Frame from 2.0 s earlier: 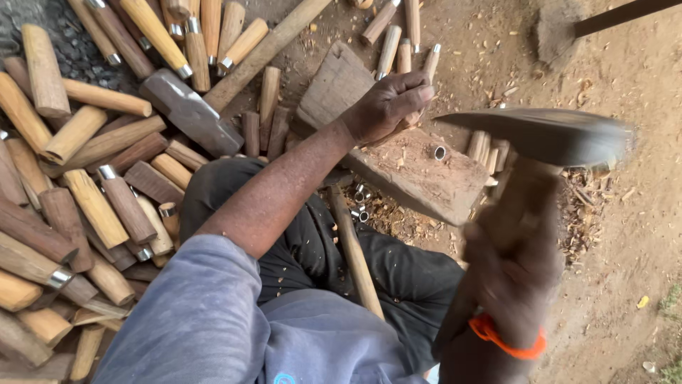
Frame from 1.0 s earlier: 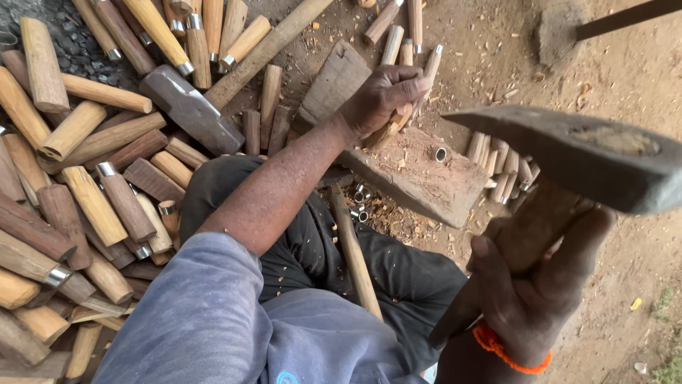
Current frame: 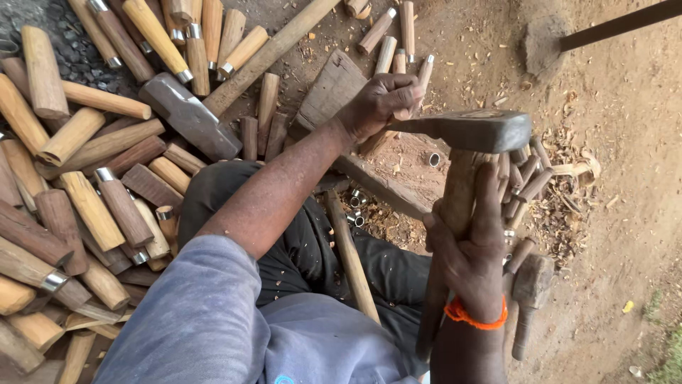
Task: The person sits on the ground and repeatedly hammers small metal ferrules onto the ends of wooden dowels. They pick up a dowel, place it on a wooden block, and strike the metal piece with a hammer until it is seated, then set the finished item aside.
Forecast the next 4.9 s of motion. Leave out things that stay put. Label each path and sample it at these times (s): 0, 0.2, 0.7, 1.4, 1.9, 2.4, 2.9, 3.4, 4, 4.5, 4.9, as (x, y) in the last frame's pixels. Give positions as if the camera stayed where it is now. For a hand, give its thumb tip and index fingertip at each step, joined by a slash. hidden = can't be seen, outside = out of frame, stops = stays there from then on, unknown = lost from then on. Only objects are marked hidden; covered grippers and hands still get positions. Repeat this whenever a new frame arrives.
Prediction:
adze with wooden handle: (464, 187) (531, 202) (521, 205) (471, 190) (470, 187) (445, 193) (481, 189) (515, 197) (513, 205) (533, 224) (523, 209)
wooden dowel handle: (384, 132) (389, 127) (389, 133) (390, 138) (389, 138) (394, 133) (391, 137) (394, 136) (394, 142) (388, 138) (391, 136)
right hand: (438, 225)/(497, 166) (467, 237)/(570, 187) (461, 242)/(541, 191) (446, 218)/(519, 165) (443, 222)/(506, 167) (431, 228)/(468, 172) (453, 230)/(514, 178) (464, 237)/(546, 187) (461, 239)/(550, 188) (472, 257)/(570, 211) (461, 244)/(550, 191)

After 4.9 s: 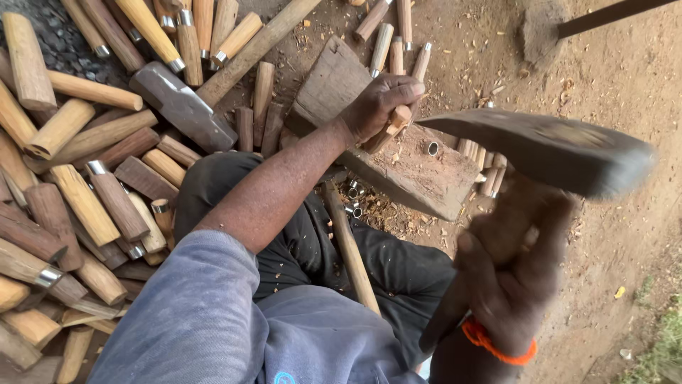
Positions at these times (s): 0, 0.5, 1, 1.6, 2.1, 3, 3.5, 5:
adze with wooden handle: (527, 205) (517, 207) (525, 204) (483, 191) (541, 215) (475, 190) (475, 189) (464, 190)
right hand: (464, 240)/(556, 187) (453, 238)/(516, 175) (459, 244)/(535, 191) (441, 227)/(507, 174) (466, 239)/(556, 193) (450, 225)/(524, 165) (444, 215)/(510, 162) (437, 220)/(495, 165)

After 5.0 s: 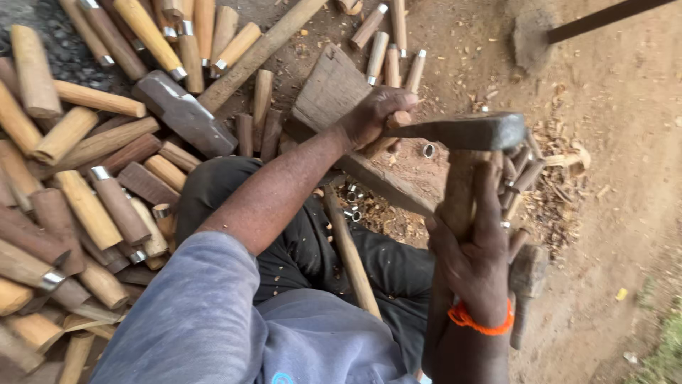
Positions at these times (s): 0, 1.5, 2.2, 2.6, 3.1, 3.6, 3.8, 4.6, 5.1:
adze with wooden handle: (460, 190) (472, 190) (499, 202) (538, 205) (518, 211) (506, 225) (489, 245) (502, 285) (502, 285)
wooden dowel handle: (386, 135) (390, 131) (398, 142) (425, 126) (409, 134) (398, 151) (388, 113) (434, 264) (434, 293)
hammer with wooden handle: (345, 244) (345, 244) (345, 244) (345, 244) (345, 244) (345, 244) (345, 244) (345, 244) (355, 265)
left hand: (414, 96)/(409, 116) (413, 97)/(409, 121) (414, 97)/(406, 129) (415, 102)/(407, 122) (418, 104)/(411, 128) (413, 107)/(405, 133) (403, 107)/(400, 99) (459, 245)/(441, 233) (470, 278)/(453, 267)
right hand: (436, 220)/(490, 165) (440, 221)/(502, 163) (460, 239)/(535, 184) (483, 245)/(569, 199) (467, 238)/(538, 184) (473, 258)/(527, 212) (473, 243)/(473, 215) (382, 258)/(383, 253) (432, 290)/(403, 293)

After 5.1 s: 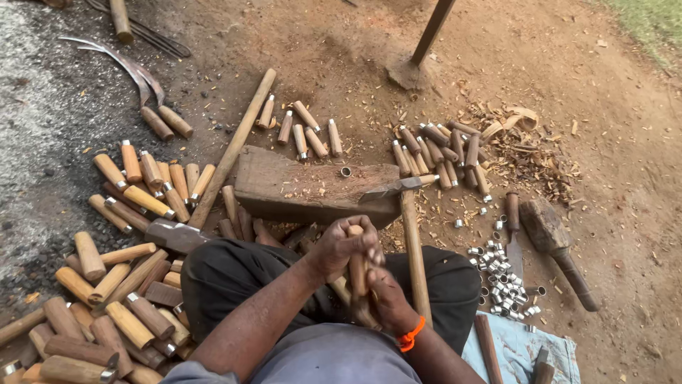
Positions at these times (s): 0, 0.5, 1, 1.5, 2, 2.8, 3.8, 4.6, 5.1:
wooden dowel handle: (357, 261) (352, 272) (358, 273) (345, 160) (357, 161) (279, 168) (285, 166) (287, 173) (282, 168)
hammer with wooden handle: (346, 295) (348, 299) (366, 313) (340, 292) (334, 288) (424, 237) (410, 220) (385, 181) (474, 176)
left hand: (368, 235)/(366, 238) (351, 247)/(352, 254) (350, 284)/(357, 261) (355, 163)/(349, 146) (364, 174)/(360, 151) (288, 190)/(280, 162) (285, 184)/(283, 153) (290, 191)/(284, 158) (294, 185)/(282, 154)
right hand: (374, 267)/(358, 283) (370, 276)/(352, 288) (359, 276)/(367, 262) (349, 322)/(352, 283) (339, 313)/(336, 268) (400, 333)/(432, 268) (383, 279)/(410, 226) (361, 237)/(386, 184) (430, 221)/(444, 174)

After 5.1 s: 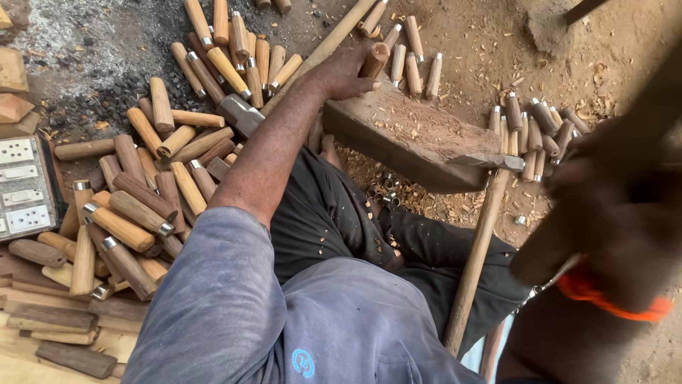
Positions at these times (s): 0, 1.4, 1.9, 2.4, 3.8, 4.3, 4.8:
wooden dowel handle: (374, 62) (382, 69) (335, 85) (397, 86) (404, 88) stops
metal ferrule ring: hidden hidden (355, 74) (413, 79) (417, 80) (423, 84) (424, 82)
hammer with wooden handle: (629, 139) (597, 99) (429, 166) (564, 129) (443, 123) (432, 121) (436, 130)
left hand: (380, 86)/(379, 45) (385, 87)/(382, 60) (335, 95)/(326, 65) (396, 96)/(395, 82) (417, 98)/(405, 80) (423, 101)/(409, 87) (425, 98)/(408, 84)
right hand: (565, 167)/(630, 112) (548, 124)/(596, 69) (421, 199)/(444, 139) (494, 192)/(540, 163) (438, 158)/(469, 102) (439, 150)/(471, 91) (434, 163)/(461, 105)

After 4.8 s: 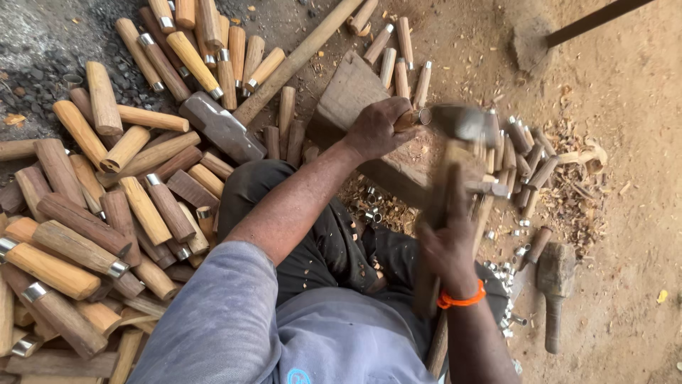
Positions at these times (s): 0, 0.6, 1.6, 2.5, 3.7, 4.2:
adze with wooden handle: (482, 219) (482, 219) (482, 219) (482, 219) (482, 219) (475, 240)
wooden dowel handle: (407, 121) (406, 127) (395, 116) (406, 125) (391, 117) (386, 123)
hammer with wooden handle: (447, 187) (469, 195) (421, 211) (550, 208) (386, 252) (362, 253)
left hand: (423, 133)/(407, 116) (419, 133)/(412, 112) (415, 126)/(410, 112) (417, 132)/(405, 113) (386, 135)/(385, 109) (397, 123)/(389, 104)
right hand: (438, 219)/(480, 170) (438, 235)/(494, 185) (410, 245)/(443, 190) (466, 233)/(551, 190) (389, 274)/(383, 228) (456, 239)/(483, 220)

